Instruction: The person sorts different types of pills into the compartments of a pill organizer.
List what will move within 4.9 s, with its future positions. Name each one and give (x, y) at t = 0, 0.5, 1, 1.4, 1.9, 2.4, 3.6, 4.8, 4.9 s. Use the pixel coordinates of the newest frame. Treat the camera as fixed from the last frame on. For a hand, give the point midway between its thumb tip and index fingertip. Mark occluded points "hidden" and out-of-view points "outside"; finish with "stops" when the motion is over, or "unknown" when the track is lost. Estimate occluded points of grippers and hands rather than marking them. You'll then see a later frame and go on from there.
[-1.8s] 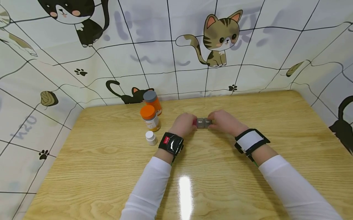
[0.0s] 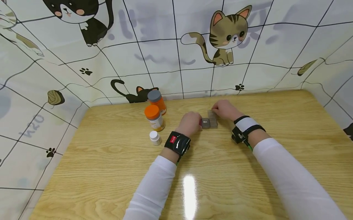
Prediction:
small white pill bottle: (156, 139) (156, 139) (156, 139) (156, 139) (156, 137) (206, 129) (214, 132) (213, 128) (213, 128)
white bottle cap: (154, 134) (154, 134) (154, 134) (154, 134) (154, 133) (206, 124) (216, 126) (215, 123) (215, 123)
left hand: (203, 127) (203, 127) (181, 121) (154, 135) (161, 138) (211, 130) (220, 135) (219, 131) (218, 130)
right hand: (215, 110) (223, 110) (226, 122) (229, 124) (230, 127) (219, 124) (214, 123) (217, 121) (216, 124)

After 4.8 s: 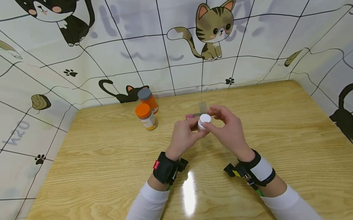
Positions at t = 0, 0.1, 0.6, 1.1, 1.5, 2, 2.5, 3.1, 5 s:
right hand: (208, 117) (207, 120) (206, 118) (204, 119) (206, 116) (206, 118) (207, 120) (206, 120) (235, 125)

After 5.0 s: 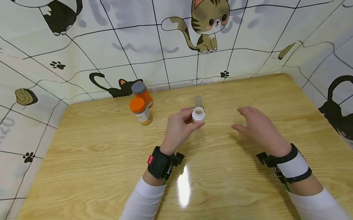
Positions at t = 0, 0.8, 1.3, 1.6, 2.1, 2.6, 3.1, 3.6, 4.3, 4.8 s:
small white pill bottle: (199, 116) (215, 111) (215, 107) (213, 106) (207, 107) (204, 108) (202, 108) (200, 108) (199, 110) (205, 106)
left hand: (205, 118) (190, 111) (191, 117) stops
right hand: (230, 119) (215, 113) (217, 108) (216, 108) (214, 105) (210, 105) (207, 104) (205, 103) (204, 104) (212, 104)

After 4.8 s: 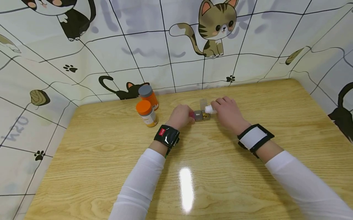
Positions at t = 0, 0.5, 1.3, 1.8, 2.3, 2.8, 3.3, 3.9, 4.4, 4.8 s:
small white pill bottle: (211, 109) (216, 114) (215, 119) (208, 125) (201, 130) stops
white bottle cap: hidden (254, 133) (254, 133) (254, 133) (253, 132) (249, 130) (209, 126) (202, 128) stops
left hand: (197, 119) (197, 118) (209, 116) (214, 124) (207, 129) (206, 130) (206, 131) (206, 133) stops
right hand: (218, 108) (217, 115) (215, 120) (212, 126) (257, 134) (248, 131) (211, 127) (202, 130) (204, 132) (203, 127)

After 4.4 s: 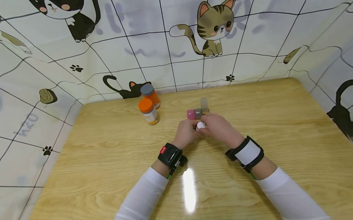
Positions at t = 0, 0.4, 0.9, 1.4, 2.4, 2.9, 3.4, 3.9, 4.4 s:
small white pill bottle: (200, 128) (201, 128) (201, 128) (201, 128) (201, 129) (200, 129) (201, 129) (202, 129) (251, 109)
white bottle cap: (201, 125) (202, 126) (201, 126) (201, 126) (201, 126) (200, 125) (202, 126) (203, 126) (254, 104)
left hand: (206, 131) (207, 131) (205, 131) (204, 132) (207, 131) (207, 132) (206, 131) (207, 132) (199, 132)
right hand: (203, 129) (202, 125) (203, 125) (202, 127) (202, 126) (203, 127) (201, 127) (203, 127) (253, 103)

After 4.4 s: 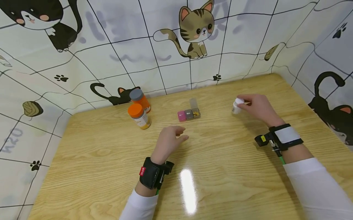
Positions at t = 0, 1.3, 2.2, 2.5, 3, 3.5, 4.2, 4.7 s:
left hand: (189, 133) (185, 134) (183, 115) (186, 118) stops
right hand: (239, 101) (245, 97) (200, 98) (199, 99) (198, 100) (199, 116) (200, 119) (200, 120)

